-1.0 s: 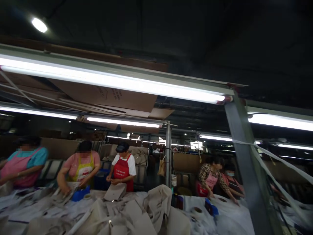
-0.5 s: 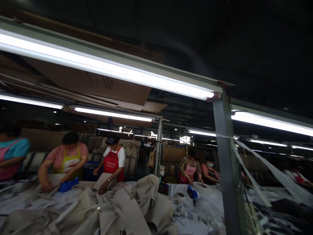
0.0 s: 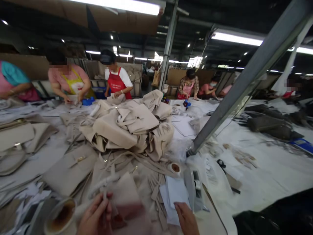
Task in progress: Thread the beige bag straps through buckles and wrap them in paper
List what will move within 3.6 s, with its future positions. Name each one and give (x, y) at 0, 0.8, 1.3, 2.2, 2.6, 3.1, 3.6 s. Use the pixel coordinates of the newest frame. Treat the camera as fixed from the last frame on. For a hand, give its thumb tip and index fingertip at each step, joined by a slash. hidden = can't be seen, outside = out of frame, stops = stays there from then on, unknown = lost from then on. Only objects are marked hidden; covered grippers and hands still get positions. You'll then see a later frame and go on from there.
beige bag with straps: hidden (122, 213) (120, 214) (114, 214) (103, 217) (98, 224) (101, 225)
white wrapping paper sheet: (177, 192) (177, 192) (176, 193) (174, 196) (123, 200) (109, 224) (113, 225)
right hand: (176, 205)/(173, 204) (178, 197)/(178, 199) (177, 194)/(178, 197) (174, 193)/(176, 196) (130, 212)/(131, 213) unknown

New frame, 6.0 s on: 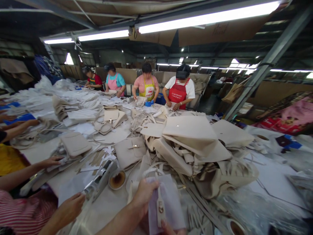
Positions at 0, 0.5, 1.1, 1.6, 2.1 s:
beige bag with straps: (157, 204) (157, 203) (152, 204) (146, 204) (149, 198)
white wrapping paper sheet: (165, 204) (158, 206) (154, 207) (148, 204) (149, 204)
left hand: (161, 183)/(161, 184) (156, 177)/(158, 183) (154, 187)/(154, 183) (145, 183)/(151, 187) (161, 186)/(158, 191)

